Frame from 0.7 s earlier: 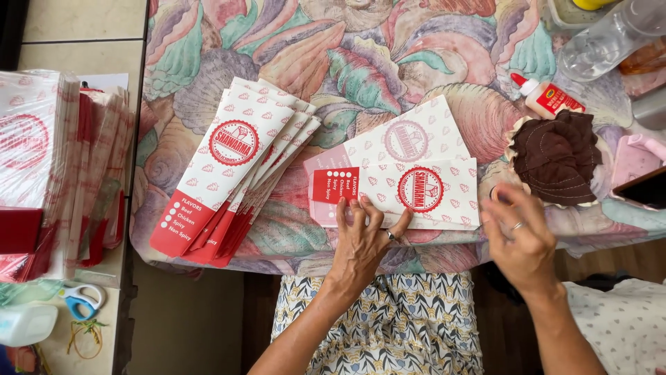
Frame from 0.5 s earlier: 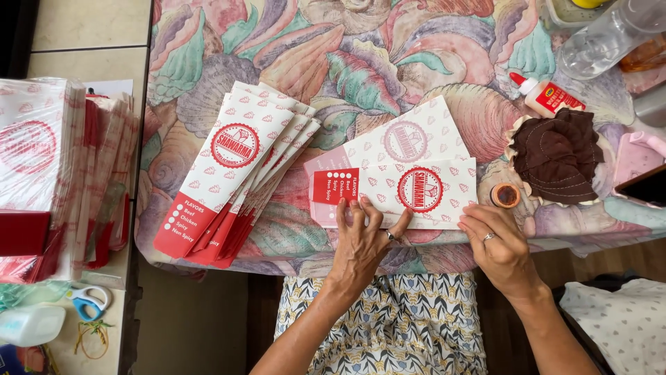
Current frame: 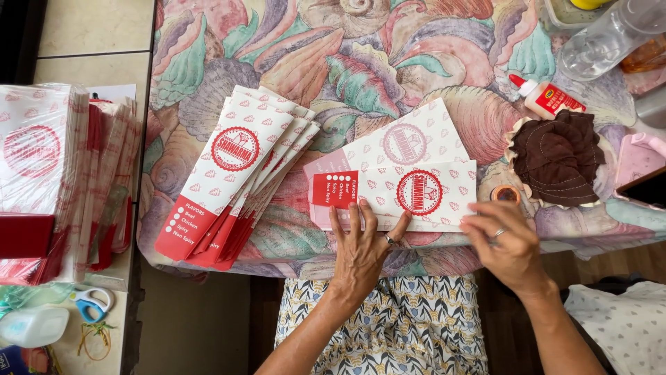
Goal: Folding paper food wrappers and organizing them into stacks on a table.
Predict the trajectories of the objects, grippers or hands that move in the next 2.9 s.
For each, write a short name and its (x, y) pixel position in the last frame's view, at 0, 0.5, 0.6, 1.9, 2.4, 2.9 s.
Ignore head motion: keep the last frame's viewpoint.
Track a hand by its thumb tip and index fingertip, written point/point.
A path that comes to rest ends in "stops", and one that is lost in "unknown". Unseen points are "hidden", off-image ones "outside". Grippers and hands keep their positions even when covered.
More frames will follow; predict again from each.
small round orange cap: (506, 195) (425, 168) (389, 172) hidden (497, 179) (495, 180)
left hand: (385, 248)/(409, 213) (370, 241)/(409, 214) (372, 243)/(408, 214) (380, 244)/(409, 218) (370, 224)/(410, 210) (377, 206)/(407, 199)
right hand: (463, 224)/(466, 221) (418, 179)/(416, 164) (385, 183)/(379, 167) (430, 178)/(431, 163) (484, 184)/(487, 171) (484, 184)/(488, 171)

